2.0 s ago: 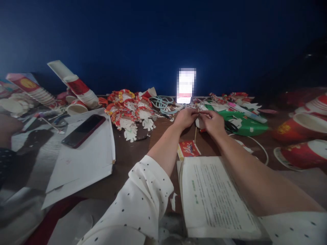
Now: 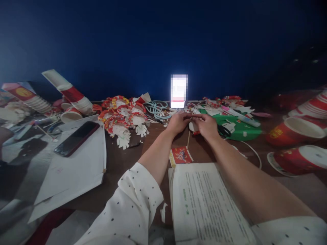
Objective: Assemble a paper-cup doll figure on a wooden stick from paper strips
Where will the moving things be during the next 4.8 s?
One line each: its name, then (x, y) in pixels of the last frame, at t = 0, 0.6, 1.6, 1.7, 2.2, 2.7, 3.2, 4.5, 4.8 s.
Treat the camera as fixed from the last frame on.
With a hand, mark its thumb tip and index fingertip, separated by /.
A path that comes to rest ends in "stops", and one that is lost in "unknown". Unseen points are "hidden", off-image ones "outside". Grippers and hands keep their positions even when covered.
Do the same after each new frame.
red and white paper-cup doll figure: (192, 125) (193, 122) (192, 123) (192, 123) (187, 121) stops
left hand: (190, 119)/(194, 116) (191, 116)/(193, 114) (189, 118)/(192, 115) (189, 118)/(192, 115) (185, 116)/(188, 114) (184, 115)/(187, 112) (186, 115)/(188, 112) (186, 116)/(187, 116) (186, 116)/(186, 116)
right hand: (192, 117)/(192, 116) (194, 114)/(193, 113) (193, 116)/(193, 115) (193, 115)/(193, 116) (187, 114)/(187, 113) (186, 113)/(187, 112) (189, 113)/(187, 112) (188, 115)/(186, 114) (187, 115)/(187, 115)

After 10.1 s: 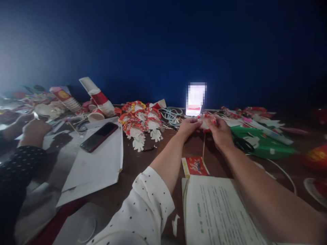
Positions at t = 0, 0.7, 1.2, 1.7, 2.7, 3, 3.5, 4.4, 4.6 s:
left hand: (203, 122)/(201, 124) (203, 121)/(201, 123) (200, 120)/(199, 121) (201, 120)/(199, 120) (207, 124)/(205, 123) (208, 125)/(206, 123) (209, 126)/(207, 125) stops
right hand: (206, 118)/(208, 115) (204, 123)/(207, 120) (204, 121)/(207, 118) (205, 120)/(208, 118) (212, 119)/(211, 116) (213, 119)/(210, 117) (212, 119)/(213, 112) (215, 119)/(212, 113) (215, 119)/(213, 113)

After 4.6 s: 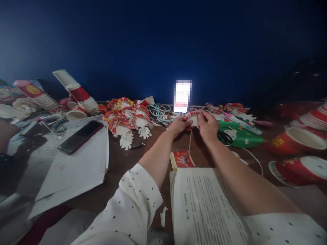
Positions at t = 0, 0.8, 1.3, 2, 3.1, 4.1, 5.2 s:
left hand: (195, 122)/(192, 121) (195, 123)/(193, 121) (194, 122)/(193, 121) (194, 123)/(192, 121) (189, 118)/(189, 117) (194, 121)/(191, 120) (193, 120)/(191, 118)
right hand: (199, 114)/(198, 109) (196, 116)/(197, 108) (196, 116)/(196, 110) (196, 115)/(195, 110) (191, 117)/(194, 110) (198, 115)/(197, 112) (195, 116)/(195, 115)

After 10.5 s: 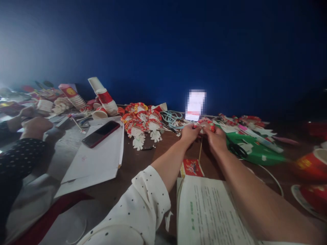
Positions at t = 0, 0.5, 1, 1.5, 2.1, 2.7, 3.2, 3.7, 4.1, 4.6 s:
red and white paper-cup doll figure: (204, 125) (198, 128) (198, 128) (197, 128) (197, 132) (190, 133) stops
thin wooden stick: (200, 150) (200, 150) (203, 151) (210, 151) (210, 151) (210, 151) hidden hidden hidden hidden
left hand: (201, 128)/(201, 129) (195, 128)/(196, 131) (193, 130)/(195, 130) (193, 131)/(195, 132) (192, 134)/(192, 134) (191, 137)/(185, 136) (186, 133)/(183, 126) (193, 141)/(196, 137) stops

